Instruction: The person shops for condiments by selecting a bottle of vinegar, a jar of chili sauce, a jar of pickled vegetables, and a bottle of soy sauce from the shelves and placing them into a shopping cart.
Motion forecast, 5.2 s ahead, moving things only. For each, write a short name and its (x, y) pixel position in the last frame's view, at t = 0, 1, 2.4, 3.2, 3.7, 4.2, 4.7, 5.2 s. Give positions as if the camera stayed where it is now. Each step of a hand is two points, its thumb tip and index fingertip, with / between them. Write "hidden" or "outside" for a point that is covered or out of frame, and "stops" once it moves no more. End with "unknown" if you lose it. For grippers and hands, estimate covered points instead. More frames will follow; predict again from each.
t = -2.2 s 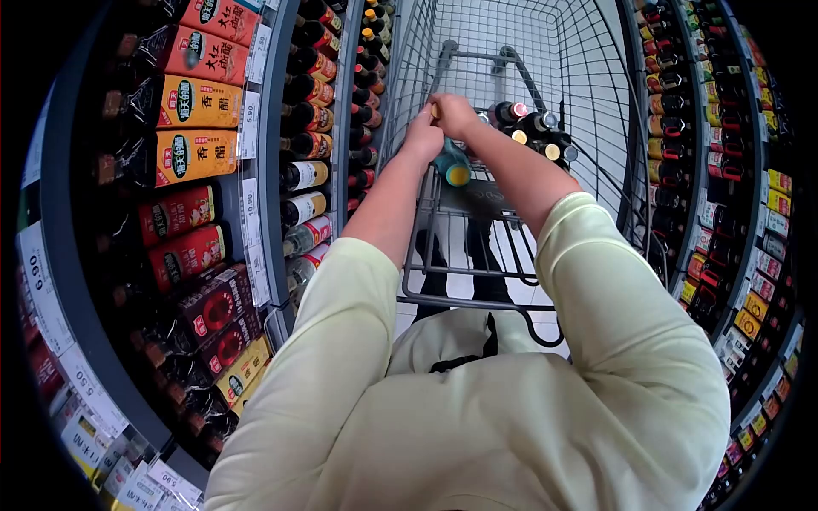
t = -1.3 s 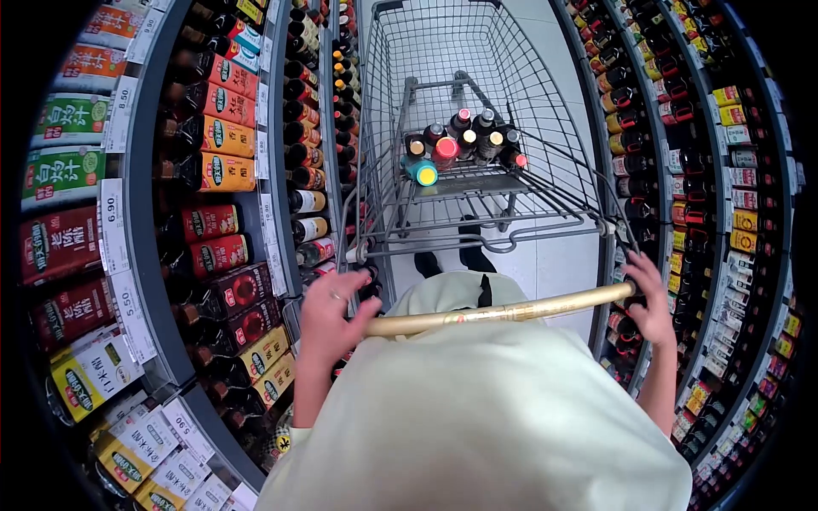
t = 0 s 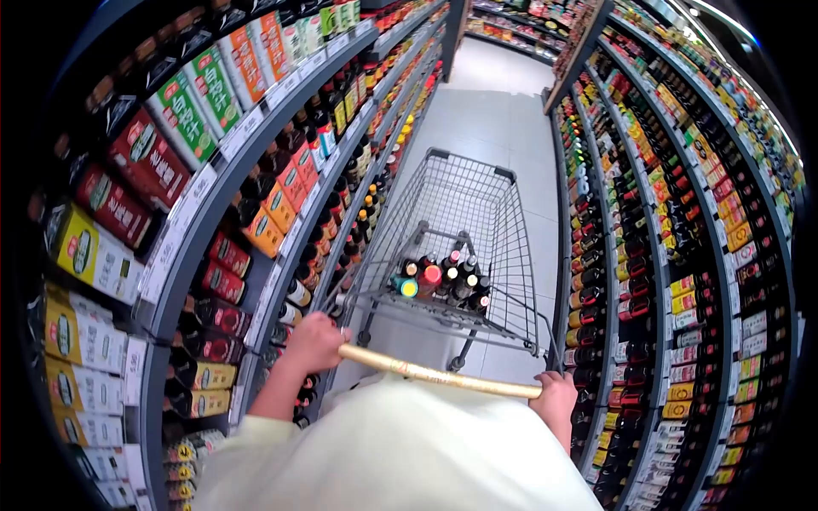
wire shopping cart: (458, 255) (455, 203) (465, 143) stops
dark vinegar bottle with gray cap: (337, 107) (337, 107) (337, 107) (337, 104) (338, 96) (370, 90) (455, 58) (494, 113)
left hand: (343, 349)/(343, 345) (368, 238)/(374, 233) (410, 146)/(413, 143) (364, 119)/(331, 107) (364, 121)/(330, 113) (374, 112)/(347, 92) (458, 79)/(443, 63) (472, 133)/(470, 128)
right hand: (534, 393)/(536, 381) (547, 288)/(543, 276) (551, 195)/(546, 187) (334, 84)/(333, 82) (332, 92)/(332, 87) (368, 75)/(373, 66) (452, 54)/(456, 48) (487, 115)/(493, 114)

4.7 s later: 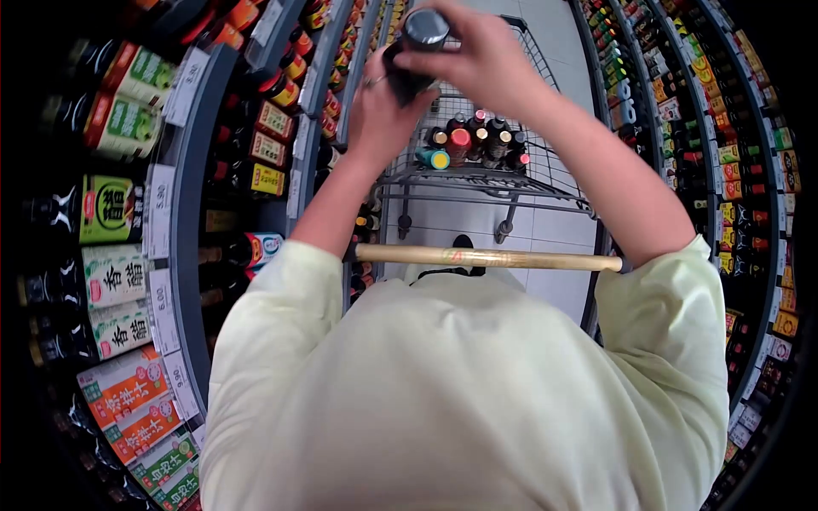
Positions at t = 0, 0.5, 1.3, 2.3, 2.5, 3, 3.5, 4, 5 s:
wire shopping cart: (473, 128) (473, 128) (487, 107) (475, 101) (475, 99) (481, 102) (495, 90) (478, 86) (461, 12)
dark vinegar bottle with gray cap: (414, 57) (516, 78) (510, 104) (482, 92) (479, 93) (480, 86) stops
left hand: (436, 93)/(392, 53) (483, 169)/(478, 144) (479, 179)/(478, 158) (480, 188)/(475, 169) (480, 187)/(475, 170) (482, 183)/(476, 169) (431, 215)/(418, 174) (385, 251)/(391, 240) (397, 107)/(414, 94)
right hand: (400, 64)/(409, 31) (503, 75)/(513, 69) (505, 109)/(512, 102) (480, 101)/(486, 92) (475, 102)/(482, 92) (499, 104)/(503, 93) (589, 293)/(604, 258) (599, 256)/(598, 244) (600, 133)/(596, 122)

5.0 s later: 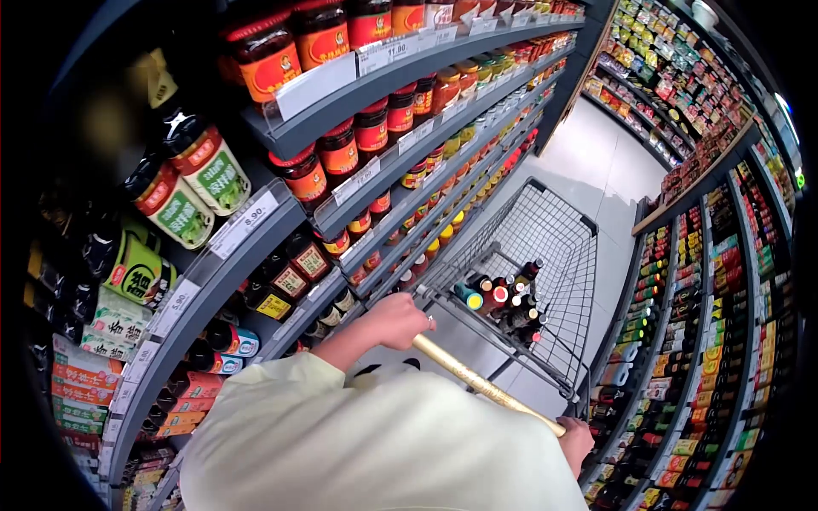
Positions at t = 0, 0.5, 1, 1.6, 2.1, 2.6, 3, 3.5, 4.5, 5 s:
wire shopping cart: (521, 275) (536, 237) (565, 221) (570, 211) (564, 188) stops
red-lidded chili sauce jar: (423, 96) (423, 96) (423, 96) (423, 96) (423, 96) (427, 94) (436, 86) (471, 89) (580, 200) (545, 220)
left hand: (407, 337)/(428, 332) (456, 286)/(462, 285) (507, 246)/(511, 242) (512, 248)/(518, 240) (465, 155)/(437, 112) (464, 128)/(418, 97) (463, 130)/(418, 99) (472, 129)/(442, 90) (566, 217)/(566, 202) (535, 245)/(535, 228)
right hand: (555, 432)/(560, 421) (587, 383)/(590, 373) (609, 349)/(614, 336) (604, 290)/(606, 287) (458, 108)/(459, 89) (414, 92)/(423, 80) (424, 93)/(438, 68) (479, 92)/(503, 84) (580, 205)/(590, 192) (540, 222)/(548, 212)

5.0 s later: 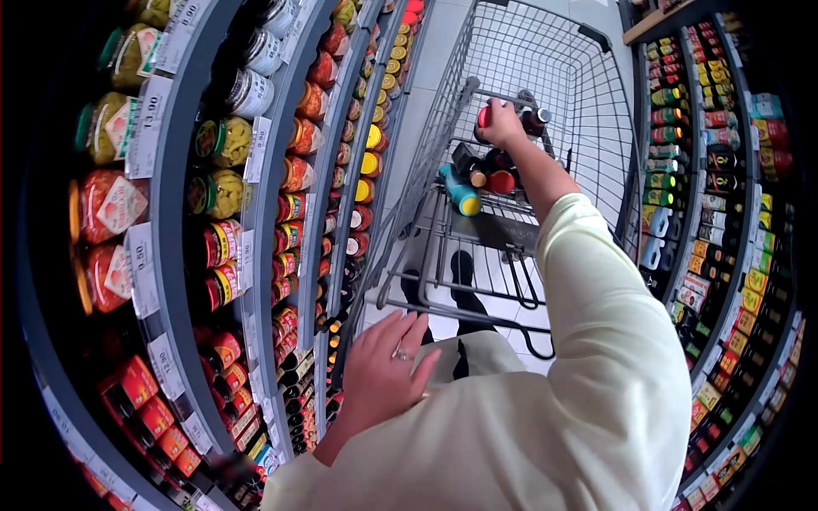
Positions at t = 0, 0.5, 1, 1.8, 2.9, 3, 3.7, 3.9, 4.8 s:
wire shopping cart: (524, 160) (524, 160) (524, 160) (530, 140) (539, 82) (537, 73) (541, 17) (546, 6) outside
red-lidded chili sauce jar: (487, 123) (484, 138) outside stops
left hand: (431, 356)/(423, 320) (425, 356)/(418, 323) (433, 364)/(424, 331) (396, 381)/(406, 352) (428, 262)/(426, 254) (425, 232)/(426, 223) (452, 62)/(460, 51) (463, 24)/(471, 15) outside
right hand: (480, 132)/(489, 104) (476, 142)/(487, 120) (561, 205)/(567, 176) (612, 394)/(620, 384) (661, 311)/(669, 289) (660, 293)/(668, 270) (675, 190)/(676, 168) (678, 151)/(678, 134) (659, 53)/(653, 39)

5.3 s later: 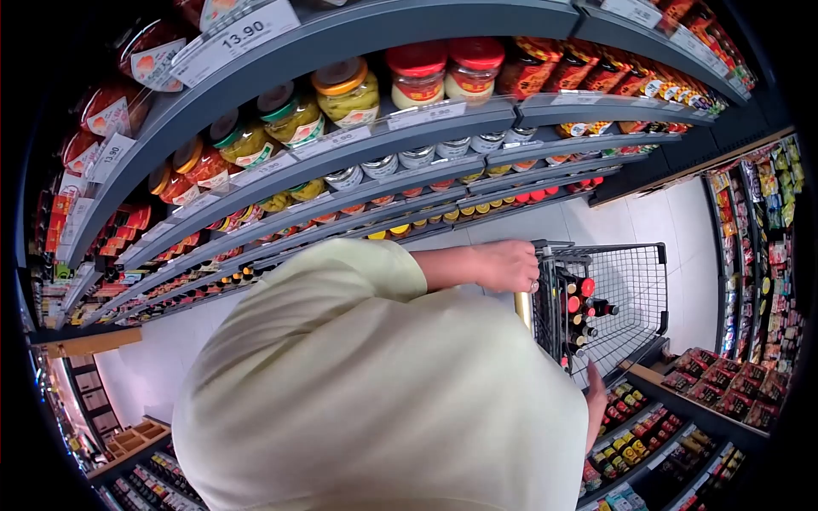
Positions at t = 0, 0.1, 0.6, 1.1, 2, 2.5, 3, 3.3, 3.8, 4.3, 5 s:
yellow-lidded jar of green pickles: (346, 92) (346, 92) (346, 92) (335, 103) (603, 335) (599, 350) (579, 334) (579, 327) stops
left hand: (522, 287)/(520, 283) (508, 293)/(513, 286) (440, 210)/(444, 161) (376, 191)/(317, 131) (513, 308)/(543, 303) (522, 311)/(552, 285) (515, 311)/(539, 289) (522, 312)/(546, 290) (541, 311)/(556, 297) (517, 322)/(509, 304) (491, 278)/(500, 280)
right hand: (567, 383)/(592, 360) (576, 344)/(599, 319) (449, 155)/(452, 110) (319, 107)/(332, 86) (601, 334)/(620, 340) (599, 346)/(605, 355) (575, 336)/(578, 332) (579, 337)/(585, 326) (566, 432)/(576, 427) (510, 456)/(519, 456) (497, 450)/(508, 448)

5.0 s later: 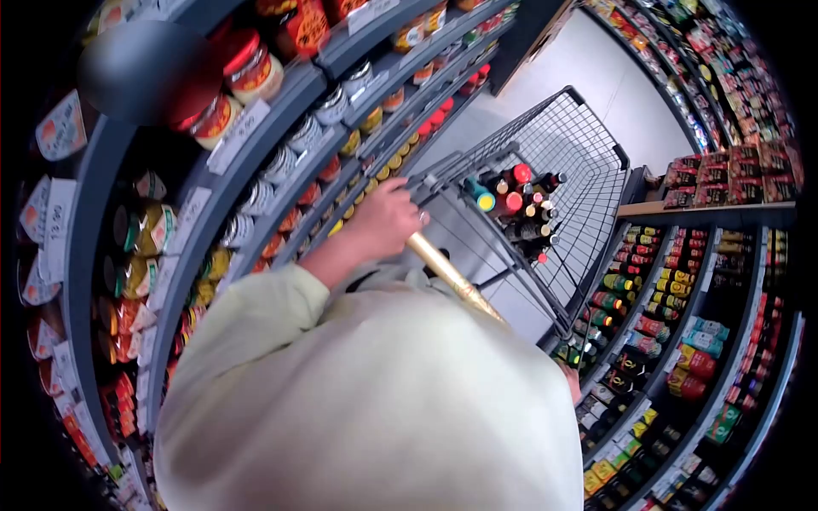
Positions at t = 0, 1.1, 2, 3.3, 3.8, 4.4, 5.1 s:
wire shopping cart: (537, 192) (569, 158) (585, 116) (594, 119) stops
orange-lidded sauce jar: hidden hidden (436, 17) (451, 13) (564, 23) (625, 125) (599, 146)
left hand: (409, 228)/(420, 224) (499, 151)/(510, 151) (546, 100)/(549, 100) (461, 39)/(423, 25) (548, 57)/(540, 26) (573, 112)/(571, 97) (562, 125)/(560, 108)
right hand: (541, 373)/(551, 363) (615, 298)/(618, 284) (633, 238)/(636, 227) (443, 11)/(464, 4) (573, 18)/(578, 26) (628, 120)/(636, 133) (594, 141)/(608, 144)

